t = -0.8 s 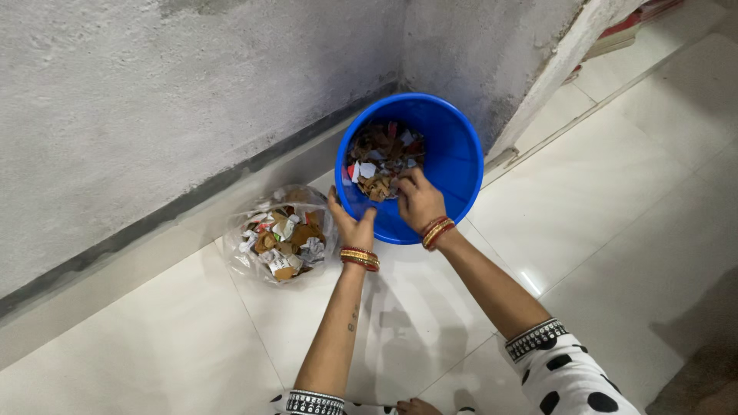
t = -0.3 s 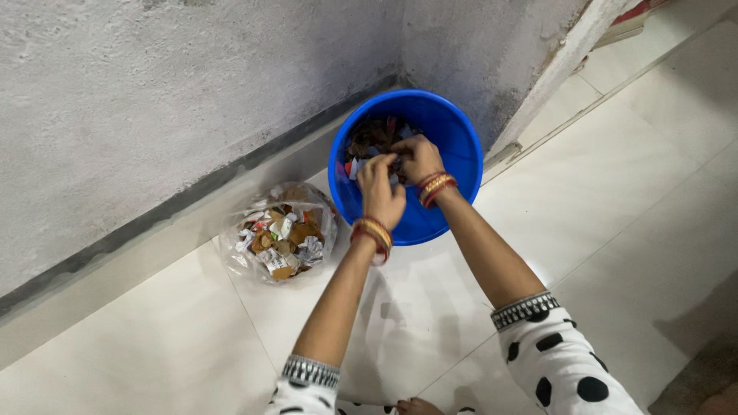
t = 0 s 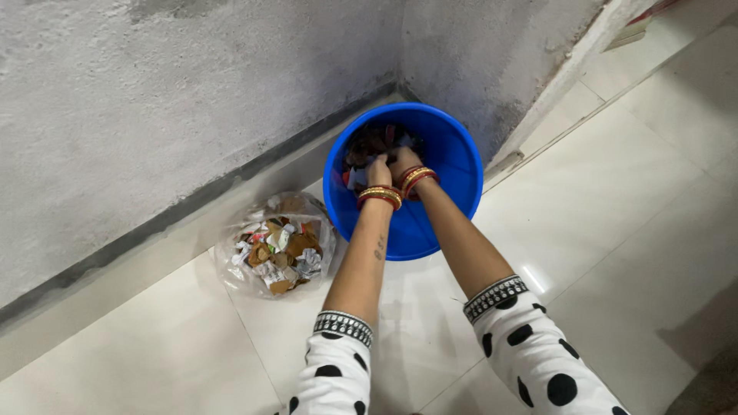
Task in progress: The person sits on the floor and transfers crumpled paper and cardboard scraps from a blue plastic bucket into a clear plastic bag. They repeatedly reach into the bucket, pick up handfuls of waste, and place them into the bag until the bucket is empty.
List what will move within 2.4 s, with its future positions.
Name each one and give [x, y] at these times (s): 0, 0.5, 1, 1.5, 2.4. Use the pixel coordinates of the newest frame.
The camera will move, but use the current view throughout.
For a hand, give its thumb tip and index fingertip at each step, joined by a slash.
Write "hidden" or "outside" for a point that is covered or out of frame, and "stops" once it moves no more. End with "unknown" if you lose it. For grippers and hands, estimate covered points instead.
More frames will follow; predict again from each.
handful of paper and cardboard scraps: hidden [380, 159] [383, 159] [339, 191] [274, 257]
left hand: [383, 144]/[389, 148] [357, 148]/[359, 147] [358, 160]/[370, 155] [334, 203]/[321, 187] [286, 281]/[266, 254]
right hand: [385, 165]/[382, 158] [390, 169]/[388, 159] [421, 168]/[396, 152] [384, 218]/[350, 209] [300, 253]/[288, 236]

